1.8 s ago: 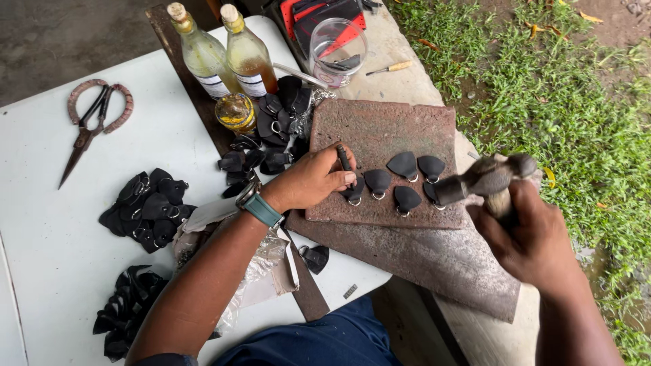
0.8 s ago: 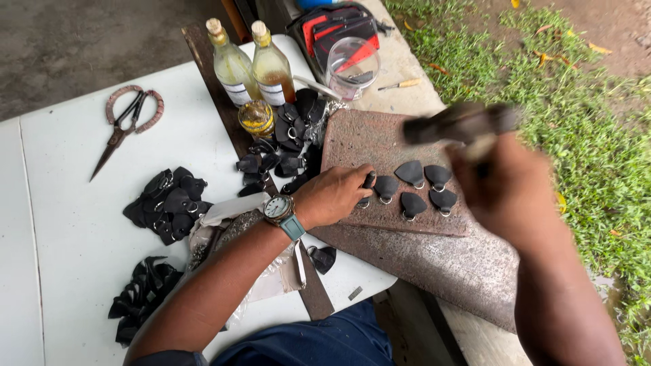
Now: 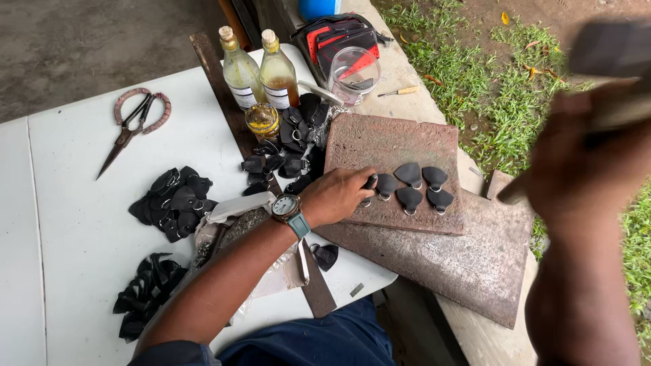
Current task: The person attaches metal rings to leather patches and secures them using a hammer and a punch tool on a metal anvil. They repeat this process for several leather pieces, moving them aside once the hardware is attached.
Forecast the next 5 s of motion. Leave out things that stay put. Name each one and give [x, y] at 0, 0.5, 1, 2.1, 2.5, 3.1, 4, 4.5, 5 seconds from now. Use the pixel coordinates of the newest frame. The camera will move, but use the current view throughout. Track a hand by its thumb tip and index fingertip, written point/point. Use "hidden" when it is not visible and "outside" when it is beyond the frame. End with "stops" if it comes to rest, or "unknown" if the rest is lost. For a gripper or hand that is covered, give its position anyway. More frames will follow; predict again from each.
ball-peen hammer: [605, 102] [481, 124] [477, 228] [600, 168] [505, 219] [500, 251] [494, 277] [494, 277] [487, 270]
metal punch tool: [370, 184] [371, 182] [341, 161] [407, 198] [370, 161] [373, 142] [370, 127] [367, 148] [388, 176]
black leather patch with ring: [365, 198] [365, 198] [364, 177] [381, 180] [381, 180] [381, 180] [376, 182] [393, 200] [393, 200]
black leather patch with ring: [386, 185] [386, 185] [386, 185] [386, 185] [395, 187] [402, 167] [381, 153] [387, 149] [387, 149]
left hand: [372, 194]/[373, 172] [374, 191]/[376, 173] [341, 158]/[349, 160] [407, 209]/[411, 184] [372, 161]/[380, 165] [382, 151]/[386, 149] [379, 128]/[371, 130] [378, 153]/[375, 155] [399, 186]/[390, 182]
right hand: [534, 120]/[542, 121] [490, 164]/[493, 151] [465, 239]/[472, 213] [498, 202]/[511, 189] [495, 237]/[506, 210] [485, 263]/[484, 229] [375, 187]/[371, 168] [405, 200]/[408, 174] [461, 266]/[473, 240]

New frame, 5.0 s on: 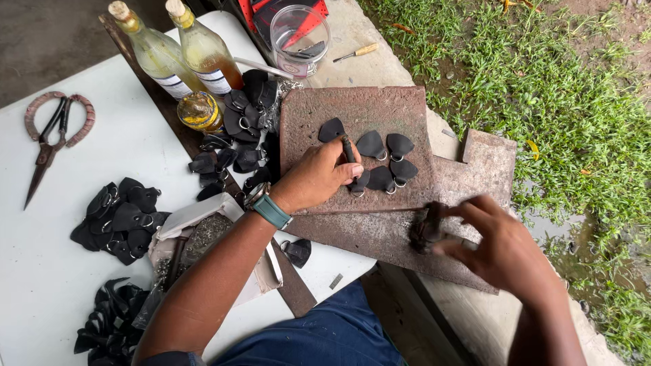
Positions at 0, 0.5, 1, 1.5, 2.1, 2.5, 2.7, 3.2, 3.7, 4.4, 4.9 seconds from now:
ball-peen hammer: [466, 244] [504, 211] [434, 137] [627, 137] [465, 204] [465, 177] [583, 125] [445, 161] [436, 216] stops
metal punch tool: [350, 157] [361, 163] [361, 168] [365, 170] [302, 142] [350, 158] [367, 169] [355, 159] [326, 140] [316, 163] [306, 148]
black leather patch with ring: [359, 182] [359, 182] [359, 182] [359, 182] [331, 158] [361, 186] [362, 186] [362, 186] [347, 166] [333, 173] [347, 159]
left hand: [363, 166]/[354, 163] [366, 175]/[361, 155] [367, 176]/[367, 152] [369, 180]/[367, 152] [299, 139]/[308, 142] [357, 170]/[354, 165] [374, 182]/[367, 164] [362, 171]/[358, 166] [324, 143]/[336, 133] [334, 150]/[334, 153] [305, 155]/[315, 144]
right hand: [438, 245]/[449, 215] [490, 234]/[496, 217] [450, 152]/[451, 144] [526, 132]/[521, 125] [463, 219]/[462, 193] [462, 202]/[475, 174] [556, 159]/[565, 161] [437, 182]/[452, 151] [410, 222]/[419, 174] [341, 178]/[333, 165] [354, 160]/[356, 152]

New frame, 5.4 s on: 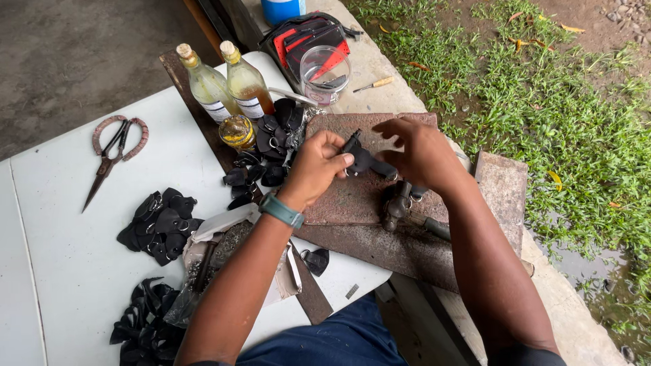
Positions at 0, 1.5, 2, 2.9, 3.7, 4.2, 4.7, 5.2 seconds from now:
ball-peen hammer: [446, 231] [446, 231] [446, 231] [462, 196] [463, 138] [439, 156] [447, 220] [457, 228]
metal punch tool: [348, 146] [337, 165] [341, 163] [363, 174] [372, 185] [365, 178] [330, 158] [344, 148]
black leather patch with ring: [384, 169] [362, 194] [377, 193] [363, 192] [363, 192] [363, 192] [350, 173] [352, 155]
left hand: [354, 160]/[349, 148] [348, 167]/[339, 181] [347, 171]/[345, 168] [372, 181]/[365, 176] [373, 195]/[369, 172] [367, 186]/[362, 175] [328, 156]/[337, 155] [353, 153]/[345, 150]
right hand: [384, 162]/[378, 136] [372, 188]/[367, 178] [373, 210]/[369, 189] [449, 215]/[461, 185] [434, 160]/[439, 155] [448, 174]/[454, 165] [435, 228]/[424, 199] [442, 243]/[437, 213]

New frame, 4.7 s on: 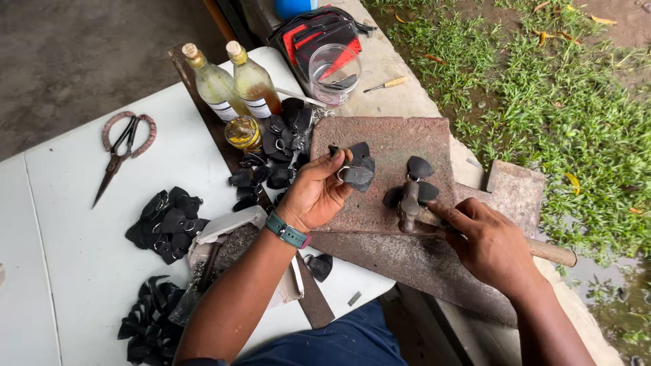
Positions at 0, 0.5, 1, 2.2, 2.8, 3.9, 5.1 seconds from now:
ball-peen hammer: [458, 226] [468, 235] [476, 240] [476, 240] [476, 240] [468, 234] [513, 119]
metal punch tool: [337, 158] [351, 147] [335, 134] [378, 163] [378, 162] [387, 166] [389, 173]
black leather patch with ring: [357, 176] [359, 155] [354, 153] stops
black leather patch with ring: [394, 198] [394, 198] [395, 189] [390, 182] [386, 187] stops
left hand: [334, 155]/[343, 154] [361, 152]/[353, 149] [347, 141]/[342, 142] [389, 174]/[382, 171] [388, 170]/[382, 167] [393, 177]/[389, 167] [391, 183]/[391, 158]
right hand: [444, 233]/[433, 203] [450, 248]/[447, 217] [395, 205]/[394, 177] [404, 202]/[398, 182] [396, 223]/[387, 199] [470, 246]/[471, 226] [499, 136]/[500, 127]

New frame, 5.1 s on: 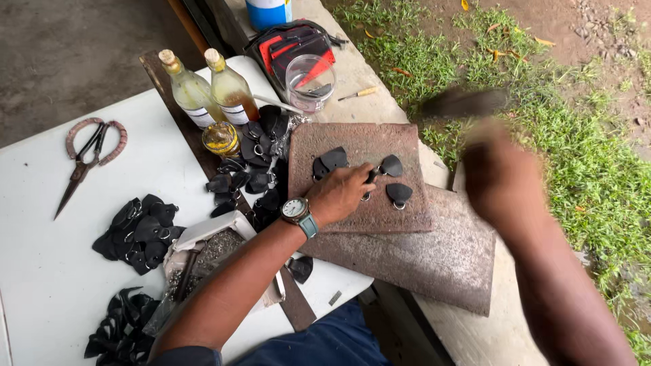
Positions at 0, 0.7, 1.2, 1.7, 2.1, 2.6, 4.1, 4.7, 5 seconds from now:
ball-peen hammer: [483, 127] [455, 198] [448, 242] [442, 256] [442, 256] [442, 256] [492, 138] [441, 199] [445, 238]
metal punch tool: [370, 178] [356, 165] [325, 149] [339, 145] [330, 134] [365, 167] [375, 181] [357, 161] [330, 157]
black leather patch with ring: [391, 166] [391, 166] [391, 166] [399, 165] [372, 185] [373, 192] [373, 192] [375, 179] [349, 171]
black leather patch with ring: [366, 192] [373, 182] [354, 168] [348, 165] [338, 159] stops
left hand: [372, 187]/[372, 163] [367, 169]/[367, 172] [327, 151]/[336, 150] [350, 150]/[333, 148] [342, 142]/[338, 142] [375, 177]/[370, 171] [379, 188]/[375, 171] [370, 166]/[365, 170] [328, 156]/[335, 155]
right hand: [471, 143]/[472, 134] [454, 204]/[457, 183] [443, 254]/[430, 222] [399, 172]/[411, 160] [374, 182]/[370, 173] [411, 243]/[415, 221] [490, 149]/[502, 146] [431, 213]/[432, 187] [428, 248]/[419, 222]

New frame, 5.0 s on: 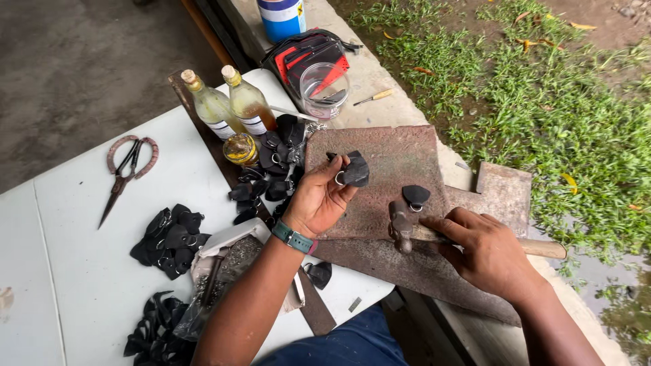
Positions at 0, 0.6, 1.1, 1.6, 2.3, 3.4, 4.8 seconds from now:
ball-peen hammer: [453, 236] [604, 118] [452, 249] [443, 256] [443, 256] [438, 254] [445, 151]
metal punch tool: [335, 161] [382, 183] [323, 155] [347, 159] [327, 138] [374, 171] [387, 176]
black leather patch with ring: [354, 173] [378, 198] [347, 167] [350, 171] [344, 162] [343, 155] [343, 155]
left hand: [332, 160]/[340, 159] [385, 190]/[381, 173] [324, 156]/[332, 157] [354, 165]/[348, 158] [341, 137]/[332, 146] [382, 179]/[377, 173] [386, 184]/[391, 160]
right hand: [436, 247]/[426, 221] [526, 139]/[549, 117] [436, 258]/[416, 226] [382, 242]/[383, 198] [349, 210]/[352, 176] [430, 270]/[429, 244] [484, 160]/[475, 148]

